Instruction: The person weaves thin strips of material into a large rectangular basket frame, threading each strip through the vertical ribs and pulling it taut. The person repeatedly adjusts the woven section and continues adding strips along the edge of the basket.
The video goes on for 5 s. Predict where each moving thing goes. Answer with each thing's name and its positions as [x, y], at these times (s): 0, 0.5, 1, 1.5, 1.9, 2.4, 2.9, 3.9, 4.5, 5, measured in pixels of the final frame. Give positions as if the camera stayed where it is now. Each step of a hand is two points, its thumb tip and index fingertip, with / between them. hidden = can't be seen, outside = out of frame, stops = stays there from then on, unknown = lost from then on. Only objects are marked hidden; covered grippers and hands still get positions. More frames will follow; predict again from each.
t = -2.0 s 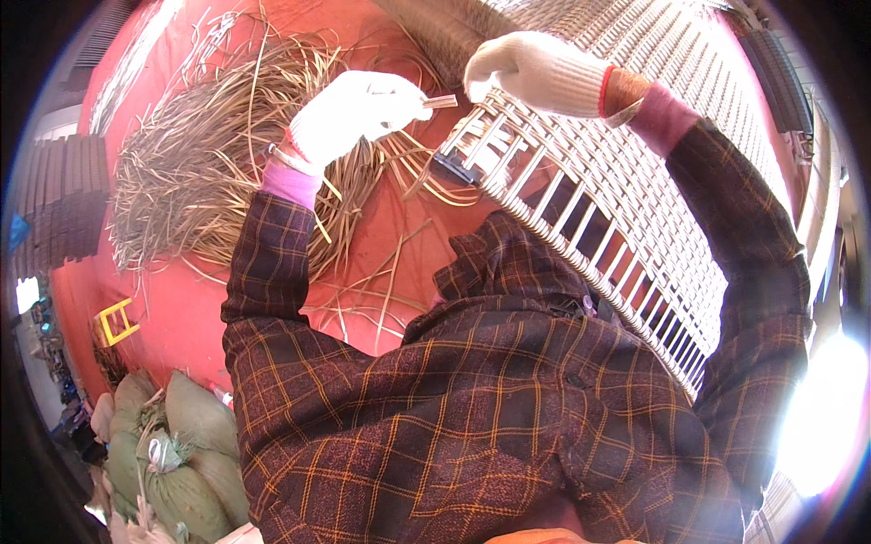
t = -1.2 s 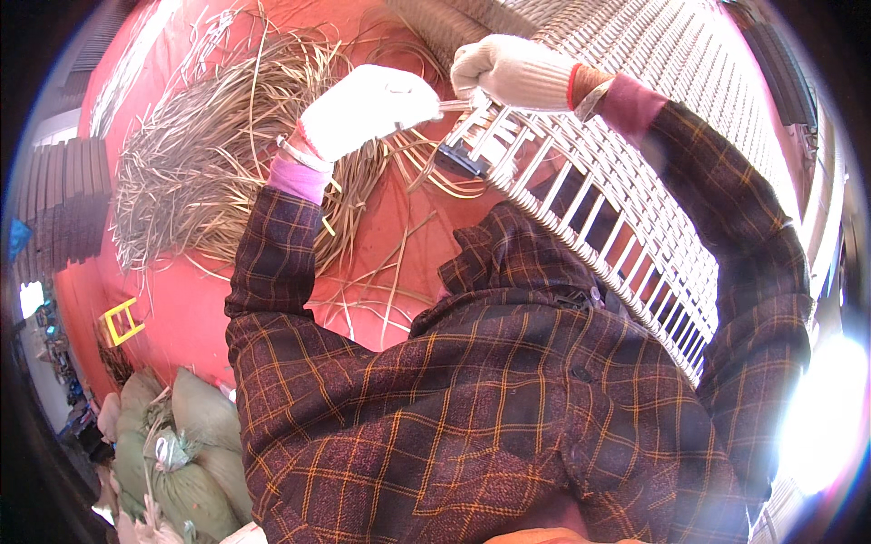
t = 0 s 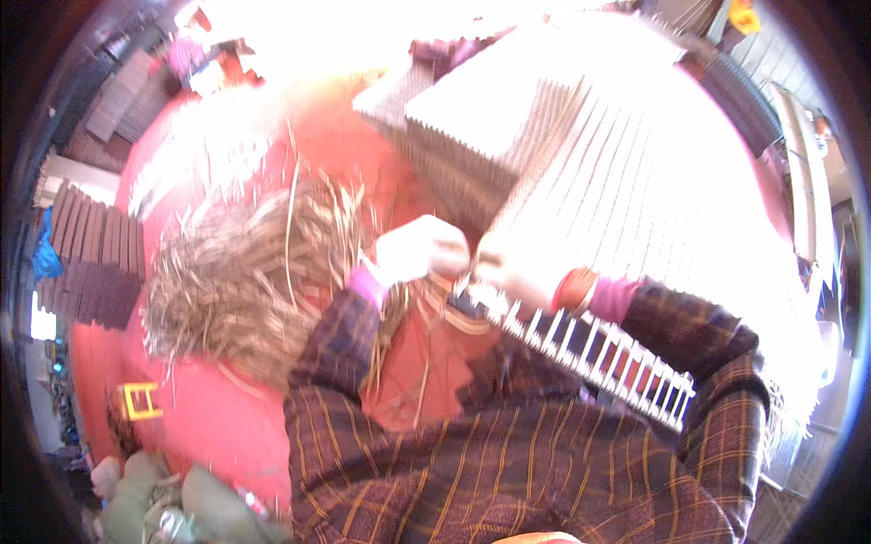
thin tan weaving strips: [470, 269] [466, 260] [473, 262] [526, 274] [517, 275] [497, 281] [495, 266] [575, 309] [521, 288] [530, 294]
left hand: [463, 260]/[462, 258] [451, 261]/[455, 256] [459, 261]/[460, 255] [501, 275]/[512, 267] [486, 264]/[491, 252] [481, 274]/[477, 269] [486, 273]/[480, 269] [536, 305]/[556, 295] [503, 290]/[512, 275] [513, 288]/[525, 280]
right hand: [499, 283]/[482, 268] [476, 272]/[484, 263] [487, 272]/[496, 269] [542, 280]/[540, 279] [541, 296]/[527, 298] [500, 297]/[498, 312] [494, 293]/[501, 298] [597, 323]/[588, 325] [543, 314]/[534, 313] [537, 303]/[535, 312]

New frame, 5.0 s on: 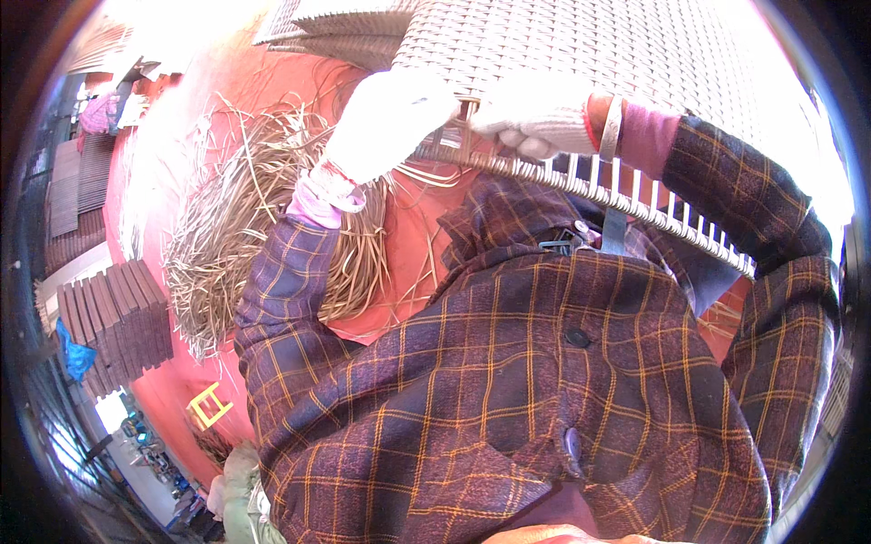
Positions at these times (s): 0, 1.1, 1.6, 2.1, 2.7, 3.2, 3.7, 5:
thin tan weaving strips: [463, 116] [505, 134] [591, 140] [557, 148] [644, 167] [596, 162] [620, 160] [649, 155]
left hand: [439, 116]/[451, 103] [466, 135]/[488, 119] [546, 143]/[569, 128] [526, 145]/[537, 129] [600, 166]/[621, 145] [576, 161]/[584, 150] [577, 144]/[598, 126] [585, 176]/[604, 170]
right hand: [473, 122]/[481, 134] [517, 147]/[527, 160] [614, 144]/[611, 167] [575, 163]/[562, 165] [653, 167]/[657, 191] [617, 183]/[587, 170] [653, 170]/[651, 185] [688, 183]/[693, 179]

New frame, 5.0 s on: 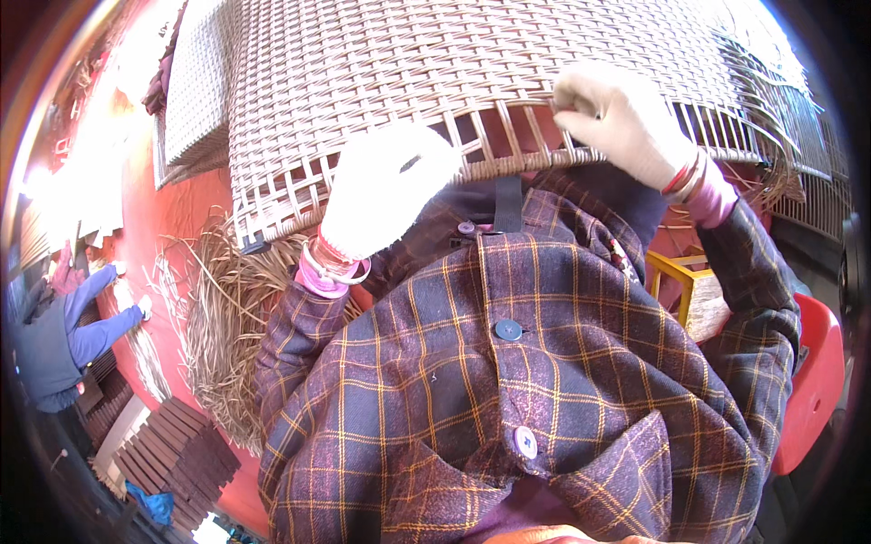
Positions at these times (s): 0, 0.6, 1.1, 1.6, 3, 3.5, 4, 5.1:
thin tan weaving strips: [490, 106] [487, 109] [522, 104] [570, 103] [489, 147] [495, 122] [506, 122] [505, 140]
left hand: [435, 172]/[449, 154] [435, 174]/[440, 162] [421, 179]/[424, 170] [401, 175]/[403, 171] [469, 144]/[463, 134] [456, 144]/[451, 127] [462, 173]/[469, 162] [486, 153]/[484, 123]
right hand: [555, 104]/[559, 96] [562, 103]/[560, 92] [644, 109]/[644, 104] [706, 116]/[708, 113] [495, 147]/[485, 156] [538, 105]/[561, 124] [541, 108]/[559, 150] [517, 147]/[536, 165]

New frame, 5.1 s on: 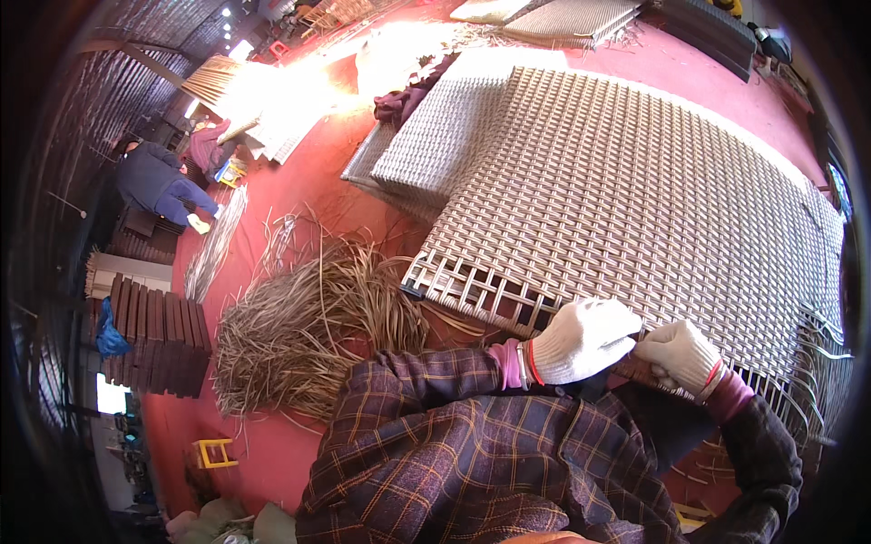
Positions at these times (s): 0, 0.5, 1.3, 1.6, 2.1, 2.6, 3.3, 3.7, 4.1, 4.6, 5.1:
thin tan weaving strips: [637, 341] [682, 364] [660, 353] [666, 359] [704, 370] [682, 358] [717, 379] [697, 362] [705, 358] [746, 376] [718, 360]
left hand: [622, 344]/[632, 324] [655, 358]/[668, 343] [640, 373]/[642, 356] [652, 357]/[649, 349] [686, 379]/[701, 360] [668, 360]/[672, 353] [703, 371]/[714, 363] [687, 363]/[691, 354] [700, 363]/[704, 355] [724, 376]/[735, 369] [708, 368]/[708, 363]
right hand: [640, 350]/[644, 367] [697, 368]/[699, 397] [669, 367]/[657, 365] [666, 365]/[672, 382] [714, 369]/[715, 400] [689, 374]/[675, 373] [731, 380]/[726, 397] [713, 379]/[697, 363] [706, 370]/[704, 375] [757, 392]/[754, 401] [722, 386]/[710, 379]

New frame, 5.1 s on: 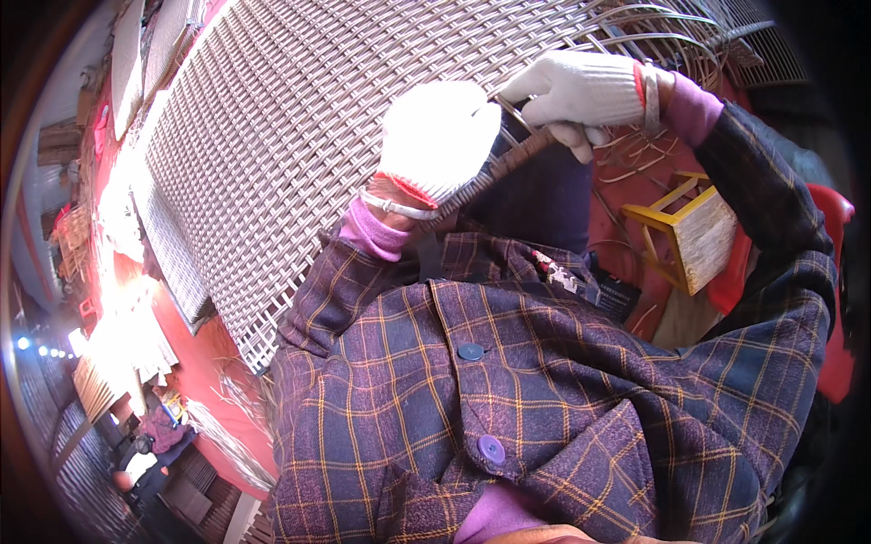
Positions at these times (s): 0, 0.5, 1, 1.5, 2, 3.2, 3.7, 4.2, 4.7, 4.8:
thin tan weaving strips: [495, 99] [499, 106] [524, 93] [518, 89] [526, 79] [553, 56] [560, 59] [627, 28] [581, 47] [580, 38]
left hand: [489, 122]/[486, 117] [496, 122]/[480, 124] [469, 108]/[470, 92] [496, 104]/[497, 97] [517, 95]/[511, 88] [543, 62]/[533, 62] [532, 75]/[532, 55] [612, 35]/[613, 37] [558, 49]/[548, 47] [562, 46]/[551, 47]
right hand: [533, 112]/[518, 117] [514, 114]/[519, 123] [573, 65]/[586, 66] [556, 97]/[545, 103] [542, 96]/[554, 104] [577, 69]/[574, 77] [596, 45]/[606, 41] [654, 22]/[662, 26] [609, 49]/[599, 45] [609, 53]/[593, 50]

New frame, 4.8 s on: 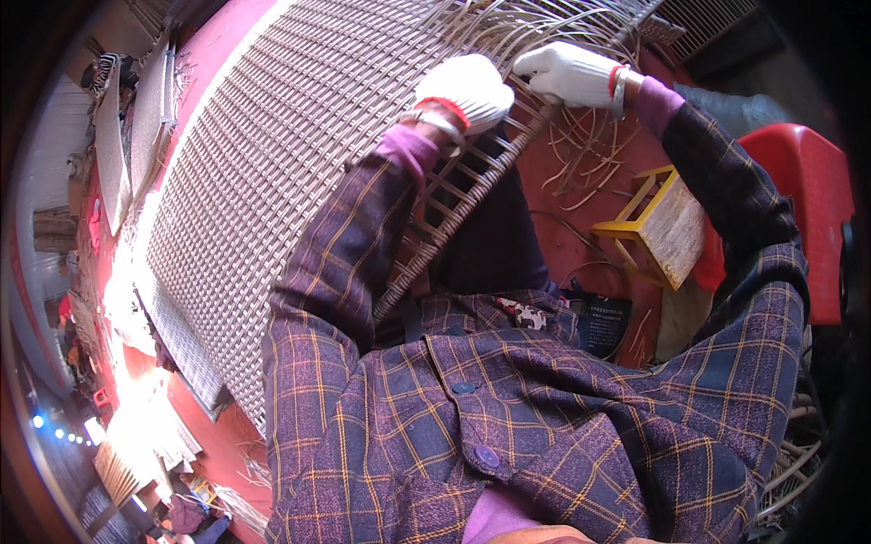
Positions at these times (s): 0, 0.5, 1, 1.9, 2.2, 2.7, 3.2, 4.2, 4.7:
thin tan weaving strips: [508, 76] [524, 70] [474, 135] [473, 146] [466, 157] [365, 290] [460, 164] [478, 139] [472, 150]
left hand: [495, 88]/[487, 93] [495, 107]/[489, 97] [443, 242]/[430, 204] [423, 277]/[416, 214] [427, 271]/[420, 212] [439, 234]/[426, 212] [430, 267]/[419, 216] [433, 274]/[417, 214] [429, 278]/[421, 210]
right hand: [534, 82]/[520, 84] [554, 46]/[558, 47] [524, 42]/[521, 37] unknown

